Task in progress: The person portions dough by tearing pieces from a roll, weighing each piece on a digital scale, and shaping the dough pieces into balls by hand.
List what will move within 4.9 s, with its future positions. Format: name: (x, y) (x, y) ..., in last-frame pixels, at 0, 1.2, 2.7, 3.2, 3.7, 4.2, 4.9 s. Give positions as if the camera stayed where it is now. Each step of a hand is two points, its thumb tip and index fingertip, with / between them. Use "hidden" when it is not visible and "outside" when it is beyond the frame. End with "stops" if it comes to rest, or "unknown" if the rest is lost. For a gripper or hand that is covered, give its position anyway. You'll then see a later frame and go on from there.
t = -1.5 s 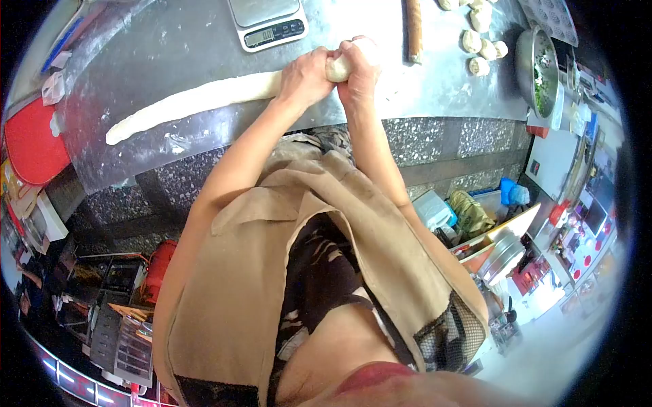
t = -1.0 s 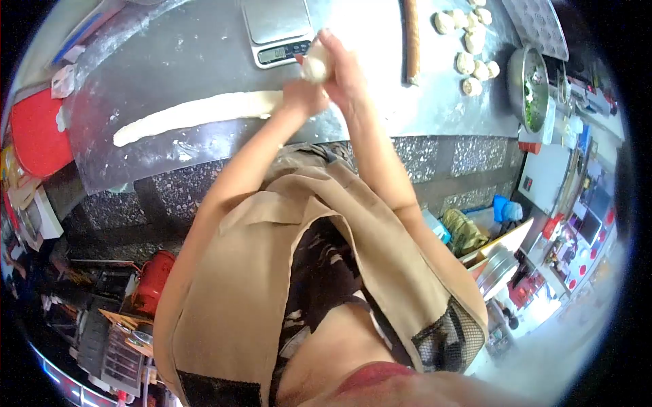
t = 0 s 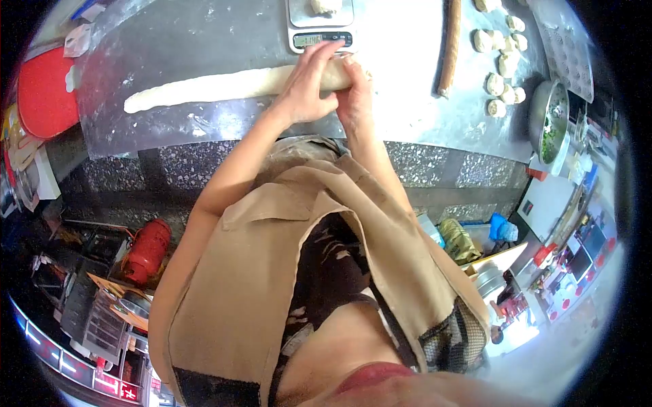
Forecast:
long dough roll: (239, 84) (233, 84) (216, 90) (246, 85) (251, 86) (223, 85) (210, 88)
dough piece: hidden (359, 76) (170, 22) stops
dough piece: hidden hidden hidden hidden (355, 75) (364, 42) (319, 14)
left hand: (337, 89)/(343, 43) (346, 77)/(338, 67) (300, 95)/(290, 51) (338, 91)/(333, 41) (344, 90)/(336, 67) (318, 66)/(305, 54) (305, 81)/(289, 79)
right hand: (348, 59)/(342, 55) (369, 55)/(370, 45) (282, 71)/(297, 37) (351, 53)/(364, 42) (353, 61)/(366, 54) (380, 20)/(371, 18) (313, 80)/(313, 49)

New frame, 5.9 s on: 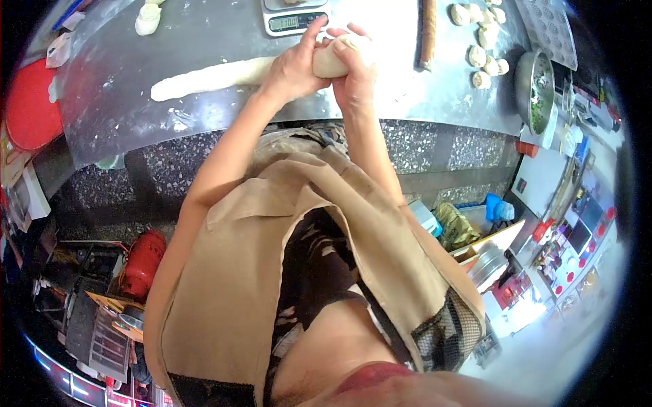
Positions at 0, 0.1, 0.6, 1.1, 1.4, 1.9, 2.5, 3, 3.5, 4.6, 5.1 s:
long dough roll: (250, 71) (251, 74) (238, 76) (216, 77) (212, 76) (219, 75) (247, 73) (299, 70) (312, 63) (271, 58) (271, 58)
dough piece: (293, 1) (293, 1) outside outside (171, 9) stops
dough piece: hidden hidden (343, 68) outside outside outside outside outside outside outside outside
left hand: (335, 77)/(326, 23) (338, 81)/(333, 39) (334, 78)/(329, 56) (312, 71)/(303, 62) (305, 67)/(294, 61) (283, 82)/(273, 48) (321, 73)/(312, 52) (291, 84)/(290, 63) (241, 92)/(241, 72) outside (283, 4)/outside
right hand: (340, 45)/(351, 33) (341, 49)/(352, 39) (355, 49)/(350, 41) outside outside (278, 63)/(279, 53) (312, 46)/(330, 30) (392, 40)/(401, 18) (428, 47)/(430, 45) (380, 40)/(380, 41) outside

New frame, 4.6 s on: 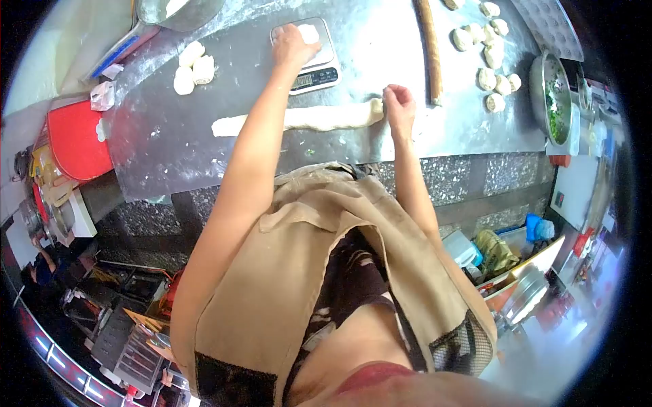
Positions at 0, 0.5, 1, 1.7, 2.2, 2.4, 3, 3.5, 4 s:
long dough roll: (304, 118) (304, 118) (304, 118) (294, 118) (304, 117) (302, 117) (305, 122) (303, 119) (273, 121)
dough piece: (307, 36) (295, 59) (251, 78) (207, 102) stops
dough piece: hidden hidden hidden hidden hidden hidden hidden (379, 98) (335, 50)
left hand: (318, 45)/(292, 30) (292, 73)/(295, 43) (268, 73)/(268, 61) (363, 130)/(367, 101) (374, 116)/(377, 90) (353, 115)/(342, 75) (368, 110)/(360, 96) (364, 108)/(356, 94) (332, 96)/(328, 93)
right hand: (386, 88)/(387, 87) (303, 64)/(303, 50) (295, 72)/(290, 72) (370, 114)/(382, 114) (374, 92)/(375, 78) (382, 84)/(383, 82) (359, 93)/(380, 87) (364, 87)/(383, 79) (314, 40)/(321, 32)

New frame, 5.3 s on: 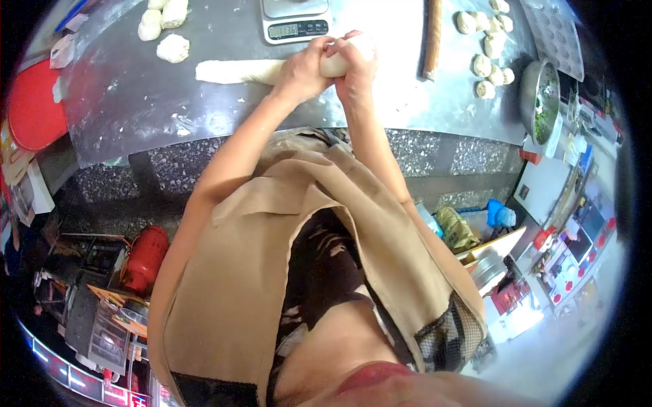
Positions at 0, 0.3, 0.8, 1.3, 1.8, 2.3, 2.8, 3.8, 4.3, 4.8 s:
long dough roll: (270, 71) (262, 72) (249, 73) (238, 70) (270, 77) (295, 83) (271, 85) (265, 83) (299, 80) (285, 80)
dough piece: hidden hidden outside (198, 2) stops
dough piece: (345, 57) (338, 62) outside (203, 35) stops
dough piece: hidden hidden hidden hidden hidden (352, 68) (338, 67) outside stops
left hand: (340, 77)/(331, 38) (335, 69)/(327, 52) (324, 74)/(314, 65) (307, 67)/(293, 61) (310, 95)/(301, 53) (347, 88)/(341, 52) (332, 67)/(323, 57) (318, 69)/(306, 57) (325, 88)/(318, 59) (332, 77)/(324, 60)
right hand: (339, 44)/(348, 39) (345, 40)/(348, 34) outside (311, 61)/(302, 27) (300, 74)/(309, 57) (343, 55)/(355, 49) (350, 42)/(353, 34) (286, 87)/(286, 60) (328, 58)/(338, 49) (338, 50)/(346, 48)

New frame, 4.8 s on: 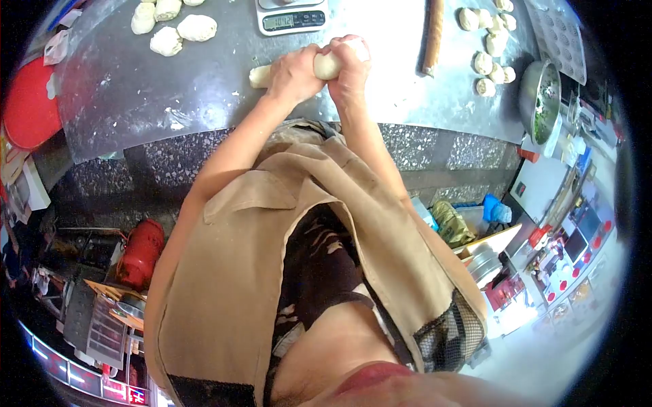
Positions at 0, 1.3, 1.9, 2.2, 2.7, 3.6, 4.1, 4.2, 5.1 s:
long dough roll: (280, 73) (256, 75) (317, 65) (326, 67) (296, 58) hidden hidden hidden (281, 93)
dough piece: (339, 60) outside outside outside outside outside outside (246, 10) (224, 71)
dough piece: hidden hidden hidden hidden (338, 49) (311, 50) outside outside outside
left hand: (329, 71)/(321, 54) (288, 63)/(271, 53) (327, 79)/(316, 44) (339, 74)/(328, 56) (323, 53)/(314, 44) (316, 38)/(307, 19) outside (247, 17)/(232, 18) (285, 112)/(293, 56)
right hand: (336, 43)/(344, 41) (274, 81)/(266, 51) (324, 39)/(331, 32) (355, 39)/(358, 40) (362, 18)/(354, 18) (314, 3)/outside outside outside (286, 99)/(284, 81)

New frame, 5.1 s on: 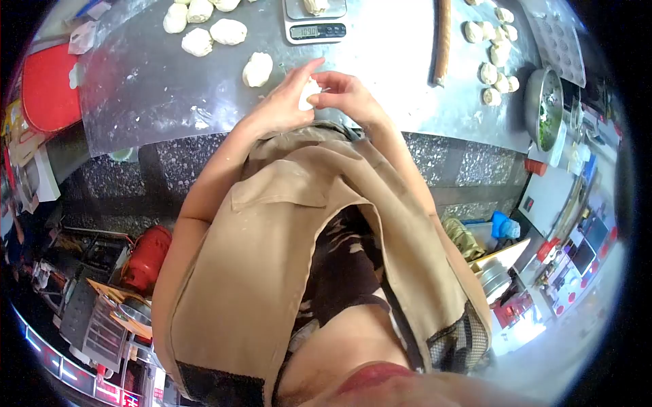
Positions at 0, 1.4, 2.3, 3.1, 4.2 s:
long dough roll: (309, 94) (252, 109) (290, 96) (276, 82) hidden
dough piece: (316, 5) (316, 5) (316, 5) (316, 5) (267, 54)
left hand: (312, 111)/(321, 60) (264, 110)/(247, 100) (296, 108)/(289, 52) (275, 89)/(270, 74) (221, 24)/(261, 18)
right hand: (313, 99)/(311, 84) (254, 63)/(263, 55) (291, 98)/(285, 86) outside (297, 31)/(301, 29)

